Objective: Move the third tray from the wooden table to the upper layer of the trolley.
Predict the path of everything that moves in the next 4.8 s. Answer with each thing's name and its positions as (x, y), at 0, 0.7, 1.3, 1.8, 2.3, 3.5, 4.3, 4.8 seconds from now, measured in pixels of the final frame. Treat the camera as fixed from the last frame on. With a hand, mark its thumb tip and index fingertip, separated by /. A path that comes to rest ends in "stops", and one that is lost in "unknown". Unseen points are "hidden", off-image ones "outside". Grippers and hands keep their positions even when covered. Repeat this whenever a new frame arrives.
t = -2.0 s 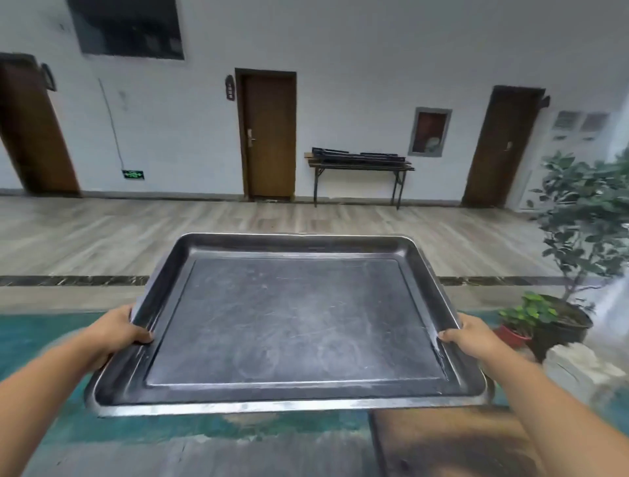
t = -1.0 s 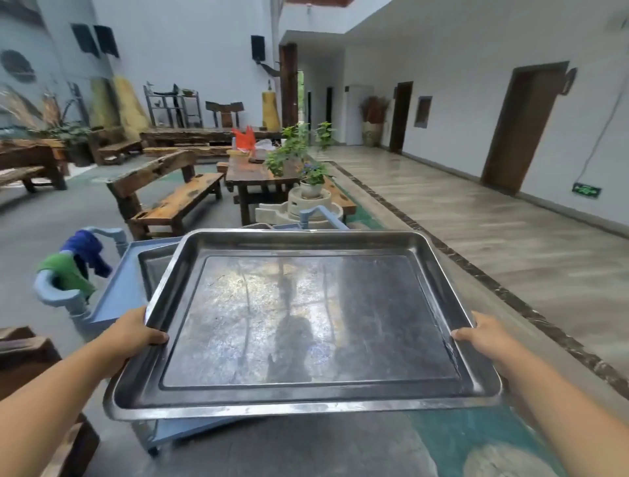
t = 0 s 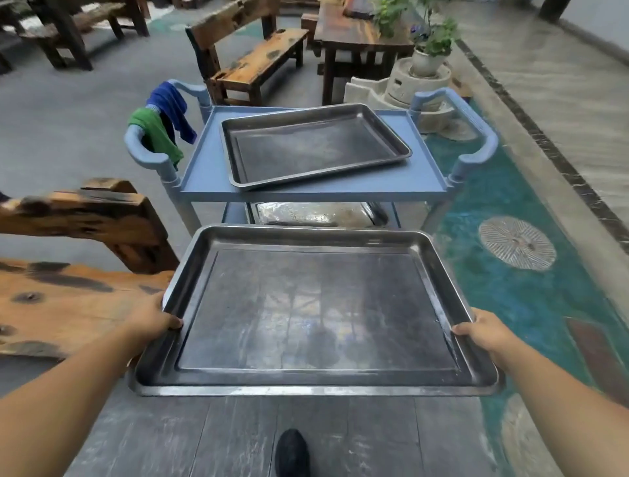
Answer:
rectangular steel tray: (316, 305) (302, 295) (313, 275) (313, 288) (312, 284) (311, 283) (313, 269) (313, 268)
left hand: (182, 323)/(179, 306) (197, 341)/(195, 328) (242, 308)/(240, 304) (260, 298)/(257, 294) (260, 294)/(254, 294) (293, 313)/(284, 302) (299, 295)/(288, 285) (304, 288)/(292, 284)
right hand: (457, 334)/(457, 322) (429, 351)/(430, 347) (387, 310)/(388, 306) (373, 301)/(375, 300) (366, 293)/(367, 293) (327, 312)/(332, 302) (330, 291)/(333, 283) (334, 285)/(334, 277)

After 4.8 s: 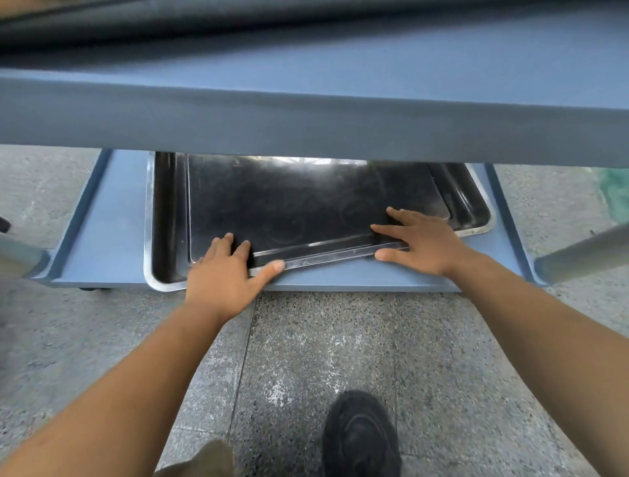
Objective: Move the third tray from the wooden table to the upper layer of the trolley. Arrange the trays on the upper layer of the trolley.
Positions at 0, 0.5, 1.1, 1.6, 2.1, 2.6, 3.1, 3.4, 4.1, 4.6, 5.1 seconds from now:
rectangular steel tray: (311, 189) (306, 177) (93, 147) stops
left hand: (279, 260)/(247, 241) (287, 260)/(249, 236) (264, 289)/(240, 254) unknown
right hand: (378, 251)/(373, 225) (380, 235)/(371, 210) (373, 256)/(385, 223) unknown

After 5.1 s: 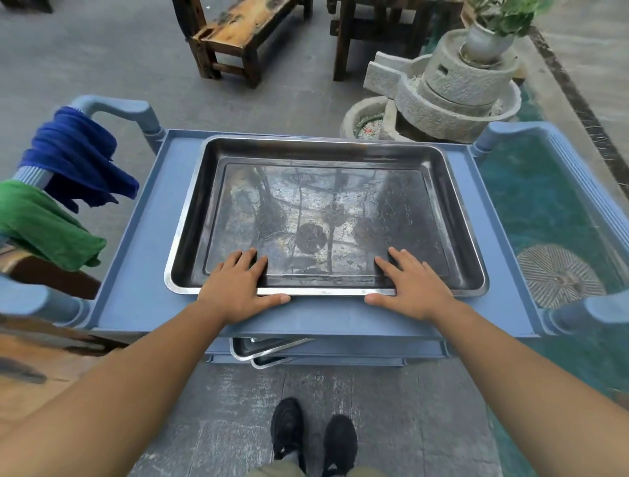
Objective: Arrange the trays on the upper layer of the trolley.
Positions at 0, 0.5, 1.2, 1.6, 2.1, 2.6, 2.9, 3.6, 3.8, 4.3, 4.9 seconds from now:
rectangular steel tray: (324, 216) (324, 239) (324, 246) stops
rectangular steel tray: (263, 346) (263, 346) (263, 346) (263, 346) (263, 346) (263, 346) (263, 346) (312, 316) (312, 317) (322, 299) (322, 296)
left hand: (287, 295)/(264, 254) (282, 332)/(260, 282) (281, 341)/(257, 292) (282, 341)/(258, 292) (288, 368)/(266, 307) (302, 439)/(287, 391) (298, 388)/(283, 359) (306, 345)/(286, 326) (306, 348)/(286, 337) (294, 326)/(279, 314) (294, 335)/(278, 321)
right hand: (366, 297)/(377, 255) (367, 335)/(380, 284) (368, 345)/(381, 292) (368, 345)/(381, 293) (381, 355)/(389, 314) (398, 431)/(399, 394) (363, 391)/(369, 372) (351, 327)/(352, 298) (350, 332)/(349, 301) (342, 328)/(355, 317) (346, 339)/(358, 317)

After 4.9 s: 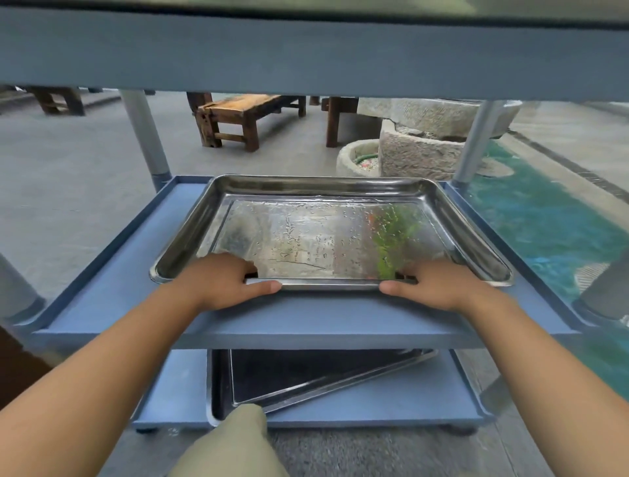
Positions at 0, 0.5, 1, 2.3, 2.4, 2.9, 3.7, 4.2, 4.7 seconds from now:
rectangular steel tray: (307, 368) (307, 368) (307, 368) (307, 368) (305, 359) (313, 354) (313, 354) (312, 358) (313, 368)
rectangular steel tray: (329, 233) (328, 259) (328, 258) (317, 270) stops
left hand: (279, 283)/(254, 285) (269, 327)/(249, 310) (270, 327)/(249, 308) (295, 416)/(280, 373) (296, 411)/(277, 374) (290, 391)/(273, 367) (292, 382)/(274, 354) (291, 401)/(271, 370) (287, 425)/(267, 389)
right hand: (381, 284)/(393, 277) (395, 326)/(402, 303) (397, 325)/(410, 310) (358, 394)/(362, 360) (358, 386)/(364, 354) (353, 379)/(364, 354) (349, 381)/(361, 354) (351, 402)/(363, 370) (352, 425)/(365, 387)

